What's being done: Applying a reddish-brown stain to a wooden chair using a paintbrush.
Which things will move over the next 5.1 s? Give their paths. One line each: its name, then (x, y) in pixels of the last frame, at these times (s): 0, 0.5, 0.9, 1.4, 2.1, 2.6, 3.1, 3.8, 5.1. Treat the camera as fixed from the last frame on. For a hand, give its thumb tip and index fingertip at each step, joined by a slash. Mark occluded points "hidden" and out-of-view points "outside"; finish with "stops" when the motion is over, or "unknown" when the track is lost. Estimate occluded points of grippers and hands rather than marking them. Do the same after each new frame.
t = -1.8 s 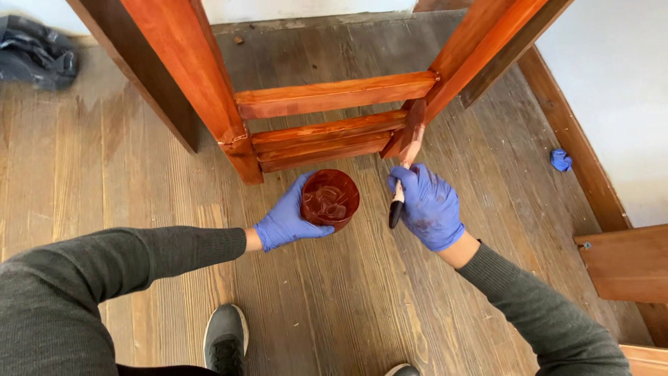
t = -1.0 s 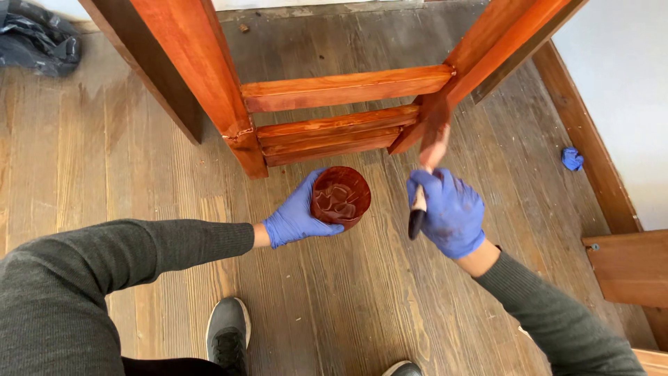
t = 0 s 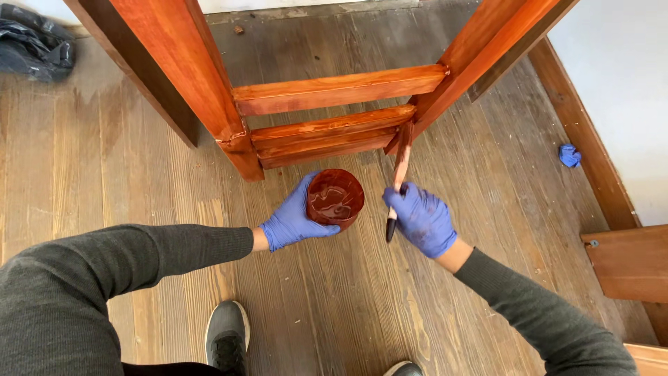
plastic cup of reddish-brown stain: (335, 198) (334, 198) (333, 198) (336, 200) (321, 204) (319, 213) (325, 212) (266, 230) hidden
paintbrush with black-tipped handle: (399, 180) (396, 187) (391, 188) (395, 177) (372, 177) (365, 192) (372, 196) (388, 203) hidden
left hand: (337, 235)/(329, 177) (336, 235)/(328, 177) (336, 235)/(328, 176) (339, 236)/(331, 179) (325, 240)/(315, 182) (323, 247)/(316, 192) (328, 250)/(320, 185) (270, 289)/(272, 192) unknown
right hand: (393, 204)/(392, 199) (389, 207)/(388, 201) (387, 213)/(388, 203) (389, 194)/(388, 189) (379, 200)/(369, 189) (374, 223)/(365, 207) (369, 217)/(367, 210) (385, 216)/(385, 213) unknown

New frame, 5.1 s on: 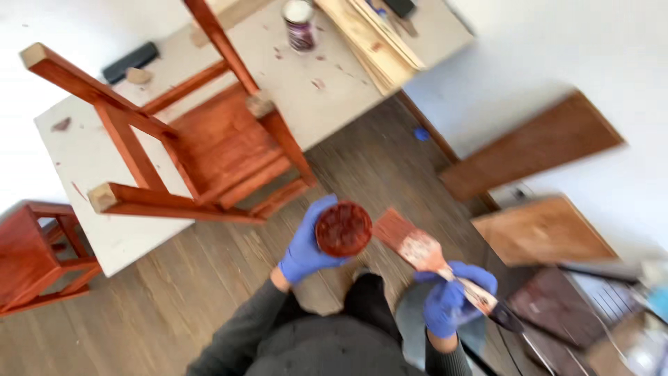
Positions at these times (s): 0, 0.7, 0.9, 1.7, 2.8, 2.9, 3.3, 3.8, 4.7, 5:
plastic cup of reddish-brown stain: (342, 229) (347, 203) (338, 179) (275, 162) (337, 143) (335, 142) (313, 160) (231, 215) (32, 257) (15, 204)
paintbrush with black-tipped handle: (444, 269) (419, 223) (380, 186) (307, 125) (361, 99) (364, 97) (343, 98) (235, 124) (151, 116) (150, 117)
left hand: (350, 257)/(334, 203) (364, 238)/(336, 171) (354, 213)/(324, 150) (304, 174)/(249, 144) (366, 148)/(313, 137) (365, 147)/(311, 136) (346, 157)/(282, 159) (269, 204)/(205, 227) (99, 252)/outside (65, 210)/outside
right hand: (457, 280)/(461, 273) (407, 227)/(411, 216) (371, 197)/(374, 173) (304, 126)/(297, 125) (359, 103)/(352, 99) (360, 101)/(352, 97) (344, 96)/(339, 93) (243, 101)/(237, 108) (158, 106)/(153, 110) (158, 105)/(154, 108)

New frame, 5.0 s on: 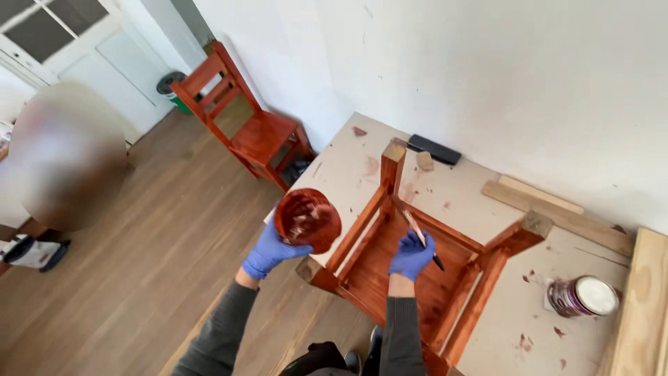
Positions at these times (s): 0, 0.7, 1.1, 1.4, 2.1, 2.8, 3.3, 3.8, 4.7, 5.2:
plastic cup of reddish-brown stain: (307, 220) (331, 223) (331, 219) (330, 217) (327, 217) (323, 217) (319, 215) (316, 216) (312, 219) (309, 216)
paintbrush with black-tipped handle: (416, 231) (403, 240) (409, 232) (418, 226) (403, 242) (392, 276) (404, 252) (392, 274) (422, 253) (353, 239)
left hand: (311, 253)/(296, 200) (324, 250)/(335, 200) (321, 246)/(337, 197) (320, 244)/(336, 195) (315, 243)/(331, 198) (312, 243)/(326, 197) (308, 243)/(320, 196) (303, 245)/(317, 199) (307, 251)/(312, 197) (308, 246)/(312, 193)
right hand: (430, 234)/(426, 231) (415, 244)/(410, 242) (419, 236)/(415, 235) (430, 235)/(425, 234) (414, 246)/(409, 246) (403, 277)/(397, 276) (421, 253)/(413, 254) (404, 269)/(398, 271) (440, 252)/(430, 253) (354, 232)/(359, 236)

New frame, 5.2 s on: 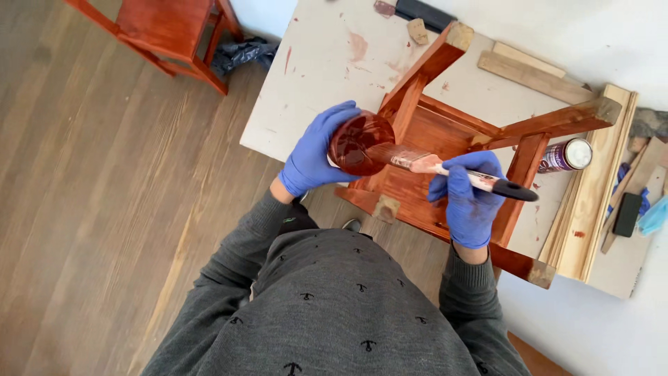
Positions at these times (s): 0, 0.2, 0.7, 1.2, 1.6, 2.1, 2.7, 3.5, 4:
plastic cup of reddish-brown stain: (361, 144) (354, 133) (331, 110) (325, 117) (322, 118) (328, 122) (321, 124) (313, 126) (312, 82)
paintbrush with black-tipped handle: (447, 170) (425, 152) (426, 158) (435, 146) (447, 137) (453, 85) (454, 101) (435, 119) (346, 163)
left hand: (367, 181)/(359, 113) (354, 171)/(356, 102) (324, 141)/(339, 84) (317, 144)/(332, 92) (315, 143)/(327, 90) (319, 152)/(331, 98) (310, 156)/(326, 102) (299, 159)/(320, 102) (288, 107)/(327, 60)
right hand: (453, 162)/(449, 164) (430, 139)/(427, 145) (427, 140)/(427, 162) (430, 127)/(428, 150) (441, 121)/(444, 137) (456, 70)/(455, 83) (447, 89)/(448, 93) (425, 105)/(425, 114) (351, 164)/(349, 163)

